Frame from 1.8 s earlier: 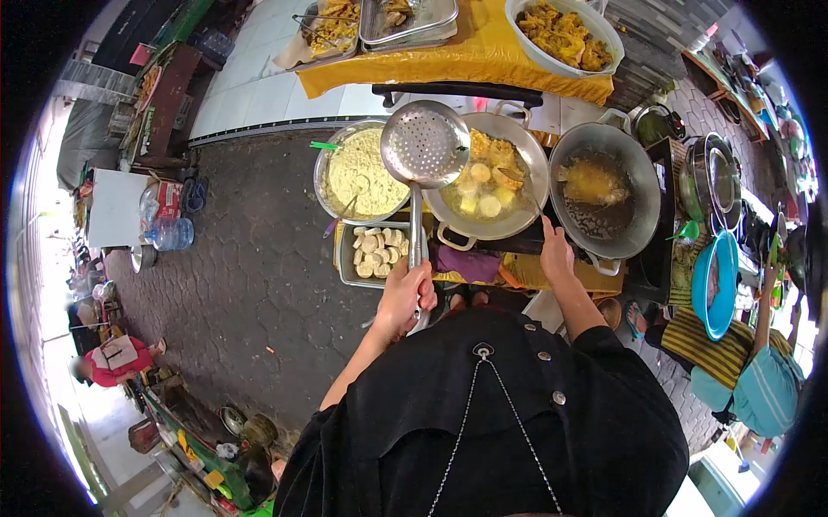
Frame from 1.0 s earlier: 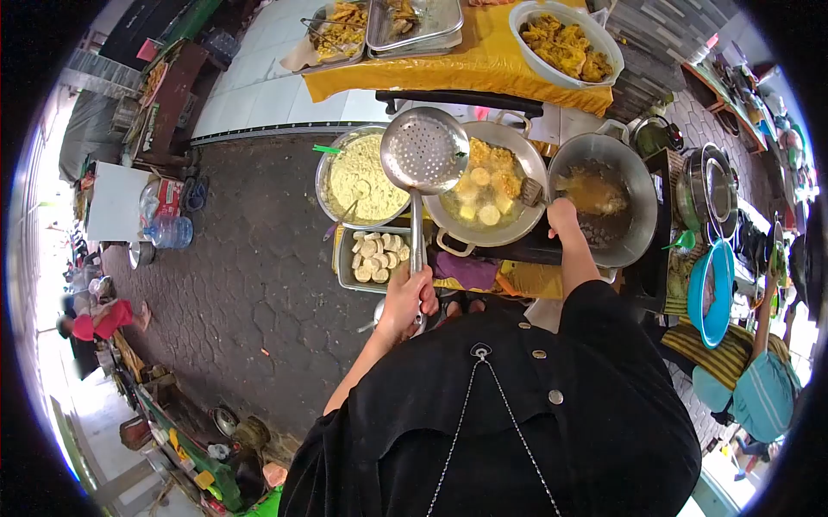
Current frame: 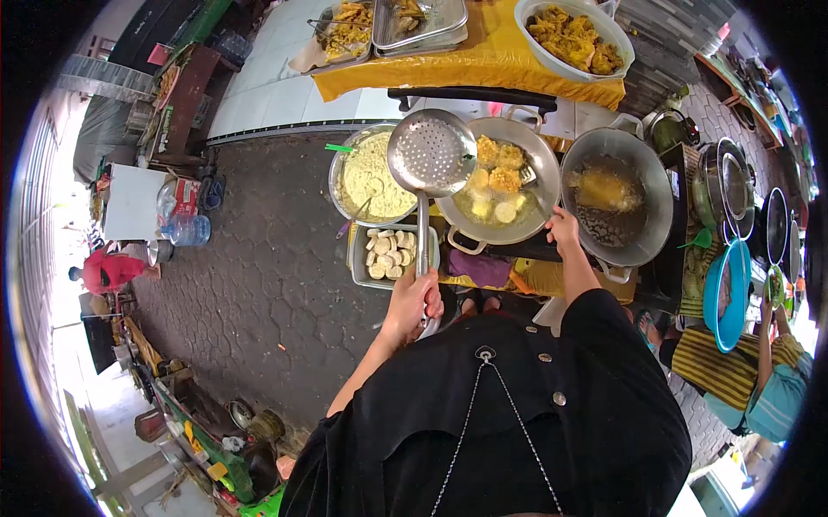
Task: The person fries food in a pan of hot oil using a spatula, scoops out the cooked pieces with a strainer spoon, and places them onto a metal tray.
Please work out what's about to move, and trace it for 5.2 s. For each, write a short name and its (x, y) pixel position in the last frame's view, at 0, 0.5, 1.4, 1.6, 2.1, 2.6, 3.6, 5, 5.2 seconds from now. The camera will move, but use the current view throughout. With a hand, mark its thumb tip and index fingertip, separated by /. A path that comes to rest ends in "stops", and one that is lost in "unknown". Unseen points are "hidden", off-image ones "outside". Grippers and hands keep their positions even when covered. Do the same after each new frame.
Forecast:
perforated metal strainer spoon: (431, 154) (435, 154) (434, 152) (436, 154) (425, 143) (410, 153) (390, 151) (400, 151) (402, 148)
slotted metal spatula: (532, 186) (530, 169) (515, 192) (528, 187) (543, 171) (498, 195) (486, 179) (515, 170) (504, 183)
left hand: (433, 276)/(434, 278) (439, 277)/(439, 280) (440, 269)/(435, 284) (441, 271)/(437, 280) (434, 264)/(433, 273) (427, 269)/(427, 272) (411, 261)/(410, 269) (417, 267)/(417, 270) (418, 265)/(420, 270)
right hand: (556, 217)/(557, 208) (559, 204)/(559, 193) (547, 242)/(542, 217) (561, 238)/(557, 212) (559, 247)/(568, 226) (530, 243)/(530, 228) (510, 212)/(509, 200) (541, 213)/(545, 199) (536, 228)/(537, 211)

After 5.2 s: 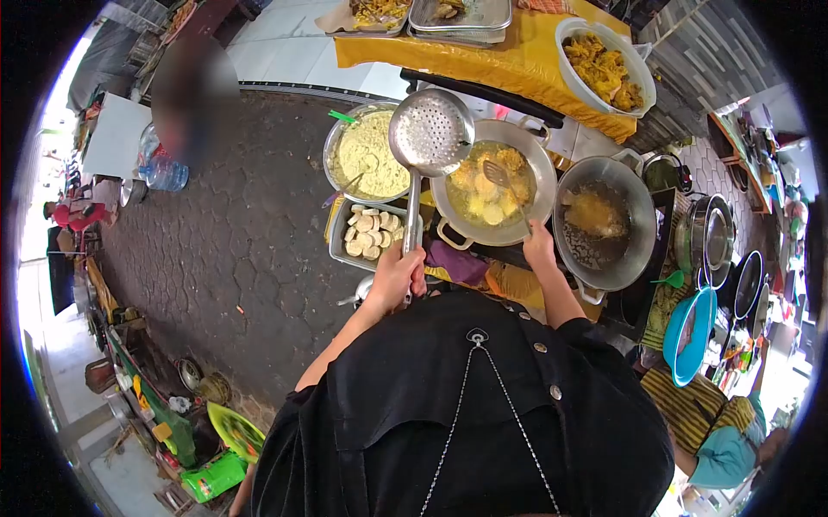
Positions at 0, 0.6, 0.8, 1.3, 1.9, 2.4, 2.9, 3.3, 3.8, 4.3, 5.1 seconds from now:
perforated metal strainer spoon: (431, 133) (417, 149) (413, 147) (414, 138) (412, 140) (418, 141) (421, 142) (432, 139) (421, 138) (424, 137) (452, 141)
slotted metal spatula: (507, 187) (477, 185) (487, 188) (486, 184) (483, 189) (486, 196) (479, 198) (483, 183) (499, 174) (494, 164) (515, 195)
right hand: (529, 237)/(532, 221) (490, 211)/(496, 205) (505, 227)/(503, 214) (500, 227)/(502, 215) (497, 233)/(503, 221) (493, 226)/(494, 219) (487, 229)/(490, 228) (490, 223)/(495, 213) (503, 213)/(508, 200) (503, 207)/(507, 194) (522, 242)/(530, 226)

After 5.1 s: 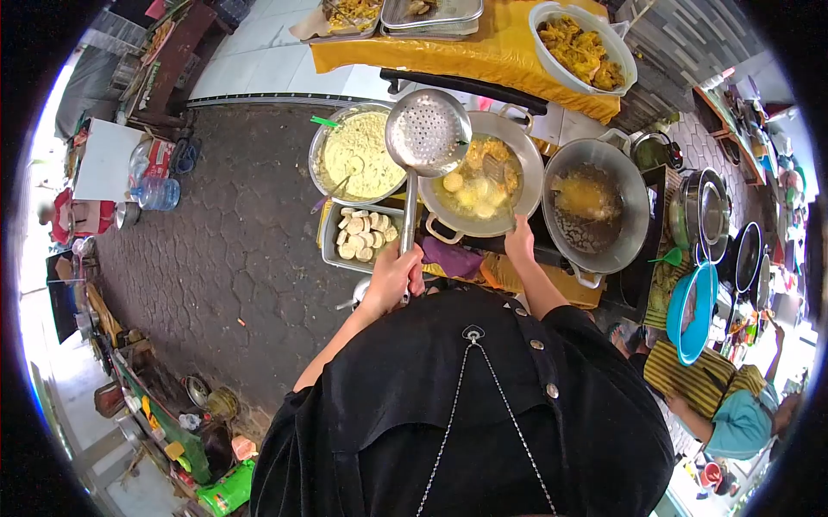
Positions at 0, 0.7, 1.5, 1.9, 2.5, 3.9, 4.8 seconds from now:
slotted metal spatula: (501, 184) (502, 196) (511, 217) (509, 218) (484, 212) (514, 200) (513, 205)
right hand: (511, 230)/(518, 214) (519, 242)/(523, 225) (531, 265)/(531, 250) (526, 261)/(526, 249) (515, 263)/(513, 247) (532, 236)/(531, 221) (534, 249)/(537, 235)

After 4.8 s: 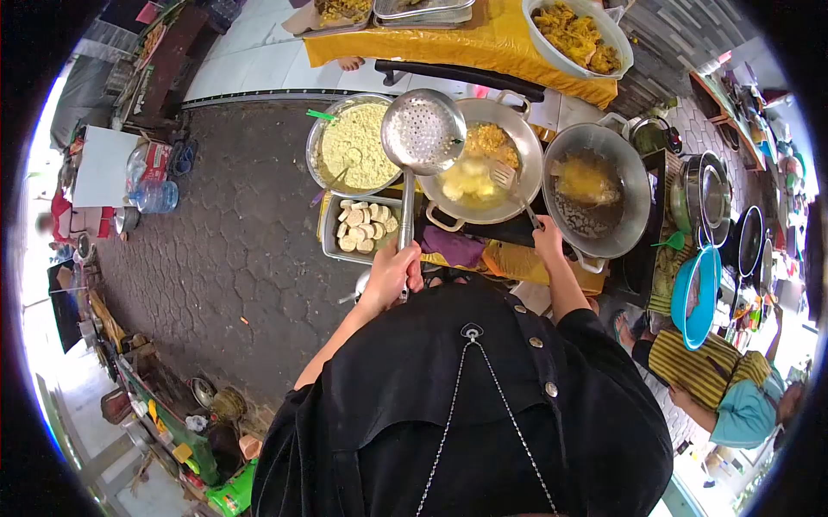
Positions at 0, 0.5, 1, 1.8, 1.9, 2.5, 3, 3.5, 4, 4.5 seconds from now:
perforated metal strainer spoon: (423, 132) (419, 134) (431, 133) (424, 137) (424, 138) (421, 141) (420, 142) (419, 143) (422, 142) (428, 155)
slotted metal spatula: (514, 190) (512, 196) (501, 189) (498, 201) (498, 195) (484, 192) (501, 202) (485, 200) (486, 186) (501, 186)
left hand: (416, 250)/(415, 256) (414, 253)/(413, 256) (420, 253)/(421, 254) (417, 258)/(417, 262) (418, 258)/(418, 262) (418, 258)/(416, 262) (417, 259)/(416, 262) (415, 262)/(414, 265) (417, 260)/(417, 265) (427, 228)/(422, 235)
right hand: (536, 233)/(538, 220) (530, 234)/(530, 221) (527, 239)/(527, 221) (515, 246)/(516, 229) (514, 244)/(514, 228) (504, 242)/(504, 229) (508, 240)/(513, 230) (491, 237)/(499, 224) (500, 233)/(506, 218) (520, 231)/(516, 209)

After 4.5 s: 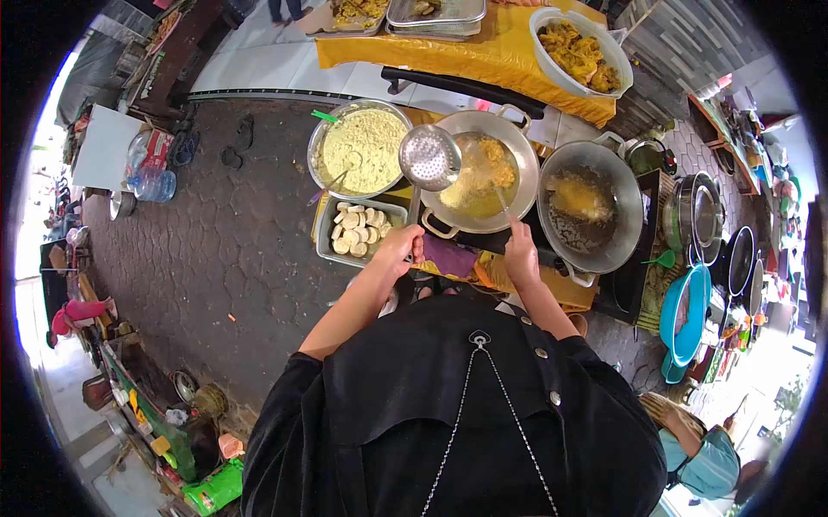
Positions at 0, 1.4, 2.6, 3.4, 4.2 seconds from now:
perforated metal strainer spoon: (430, 159) (443, 165) (461, 154) (458, 156) (440, 163)
slotted metal spatula: (498, 194) (526, 173) (520, 194) (524, 172) (506, 170)
golden corn fritter: hidden (506, 152) (507, 158) (466, 161) (449, 166)
left hand: (424, 230)/(418, 237) (438, 217)/(434, 220) (451, 202)/(446, 205) (442, 211)/(435, 214) (431, 213)/(424, 218)
right hand: (513, 239)/(511, 217) (529, 215)/(535, 203) (539, 227)/(541, 216) (538, 211)/(542, 195) (526, 203)/(527, 195)

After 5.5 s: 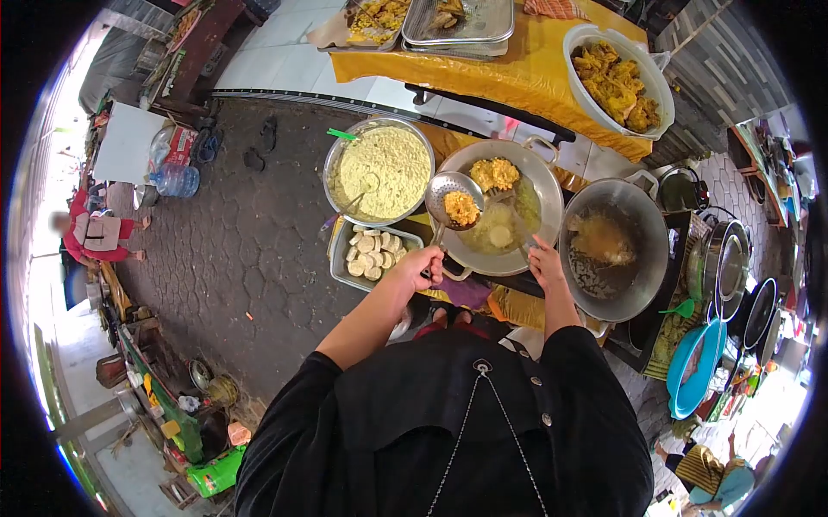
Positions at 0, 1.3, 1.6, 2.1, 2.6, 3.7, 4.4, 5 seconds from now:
perforated metal strainer spoon: (454, 202) (488, 190) (486, 158) (483, 156) (473, 154) (450, 222) (458, 200) (476, 188)
slotted metal spatula: (515, 215) (552, 209) (517, 220) (496, 225) (486, 224) (499, 206) (516, 195) (514, 186)
golden corn fritter: (461, 208) (495, 194) (496, 169) (497, 172) (486, 169) (460, 231) (467, 208) (483, 199)
golden corn fritter: (503, 173) (497, 178) (495, 150) (495, 147) (484, 146) (455, 216) (465, 192) (483, 186)
golden corn fritter: (483, 174) (468, 187) (460, 161) (456, 159) (446, 160) (431, 225) (444, 199) (459, 192)
golden corn fritter: hidden hidden (469, 224) (469, 224) (460, 211) (478, 173) (459, 165) (494, 170)
left hand: (444, 254)/(436, 258) (458, 250)/(449, 257) (446, 247)/(434, 257) (439, 254)/(426, 268) (430, 252)/(422, 263) (426, 279)/(419, 287) (448, 243)/(441, 246) (449, 245)/(439, 250)
right hand: (533, 248)/(537, 236) (557, 274)/(565, 256) (533, 267)/(537, 250) (508, 260)/(513, 247) (503, 264)/(512, 247) (514, 249)/(520, 238) (541, 236)/(539, 212) (528, 245)/(519, 220)

